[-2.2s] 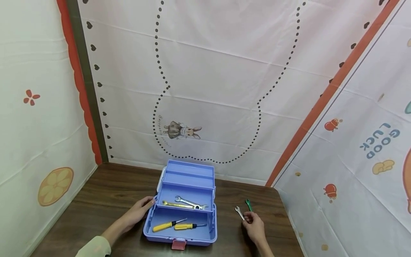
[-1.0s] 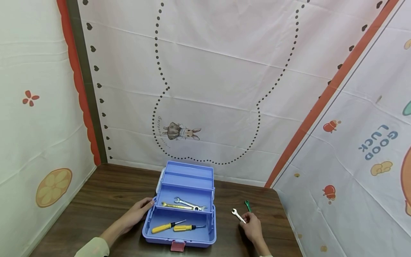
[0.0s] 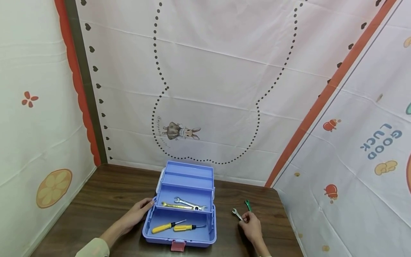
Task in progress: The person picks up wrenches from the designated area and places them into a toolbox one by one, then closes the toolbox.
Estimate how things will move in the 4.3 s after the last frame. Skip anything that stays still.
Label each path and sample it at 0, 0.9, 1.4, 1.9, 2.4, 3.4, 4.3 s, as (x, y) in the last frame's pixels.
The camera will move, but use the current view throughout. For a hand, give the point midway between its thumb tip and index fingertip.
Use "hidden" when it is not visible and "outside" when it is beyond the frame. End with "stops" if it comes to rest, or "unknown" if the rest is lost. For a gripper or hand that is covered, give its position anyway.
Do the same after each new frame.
silver wrench: (240, 217) (239, 213) (231, 206) (223, 204) (217, 202) (190, 199) (180, 198)
right hand: (240, 223) (239, 217) (231, 209) (223, 207) (216, 204) (189, 201) (177, 200)

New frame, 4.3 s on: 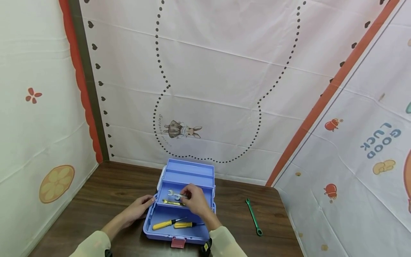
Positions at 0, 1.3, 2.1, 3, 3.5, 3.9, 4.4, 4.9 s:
right hand: (178, 198) (177, 200) (178, 198) (218, 199) (234, 198) (245, 203) (253, 210) (250, 214)

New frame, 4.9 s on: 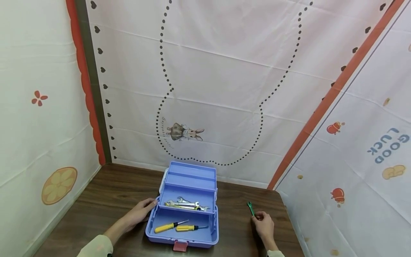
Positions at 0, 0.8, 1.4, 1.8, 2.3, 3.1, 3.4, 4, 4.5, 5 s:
green wrench: (254, 215) (255, 213) (253, 216) (255, 217) (254, 215) (236, 207) (228, 202) (214, 199) (205, 200) (195, 199)
right hand: (252, 218) (252, 219) (251, 220) (251, 220) (251, 219) (233, 211) (224, 206) (210, 202) (201, 203) (192, 201)

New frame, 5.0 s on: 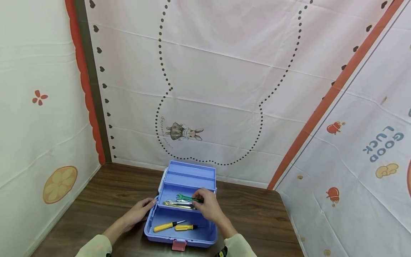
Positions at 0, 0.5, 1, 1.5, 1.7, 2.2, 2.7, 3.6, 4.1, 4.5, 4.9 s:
left hand: (153, 202) (153, 201) (153, 202) (153, 202) (153, 201) (153, 201) (153, 201) (153, 201) (153, 198) (150, 189) (153, 182)
right hand: (190, 202) (188, 201) (187, 203) (187, 204) (187, 203) (187, 203) (187, 203) (209, 196) (218, 194) (218, 192) (215, 192)

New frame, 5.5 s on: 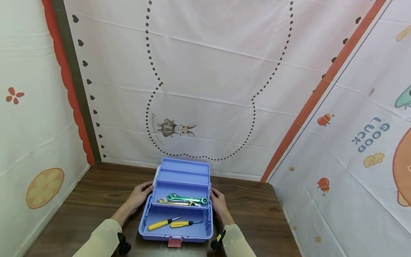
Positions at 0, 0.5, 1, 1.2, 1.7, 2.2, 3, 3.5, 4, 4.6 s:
left hand: (150, 184) (150, 185) (150, 185) (151, 185) (150, 183) (150, 181) (147, 176) (149, 181) (147, 197) (148, 209)
right hand: (206, 190) (206, 189) (206, 189) (205, 189) (206, 188) (209, 184) (213, 183) (213, 189) (211, 203) (208, 213)

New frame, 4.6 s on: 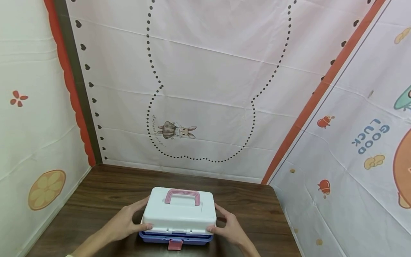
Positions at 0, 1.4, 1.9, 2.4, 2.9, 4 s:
blue toolbox with white lid: (179, 216) (187, 200) (188, 197) stops
left hand: (148, 211) (161, 197) (162, 193) (162, 193) (159, 183) (159, 185)
right hand: (208, 216) (210, 204) (211, 201) (215, 206) (199, 225) (187, 220)

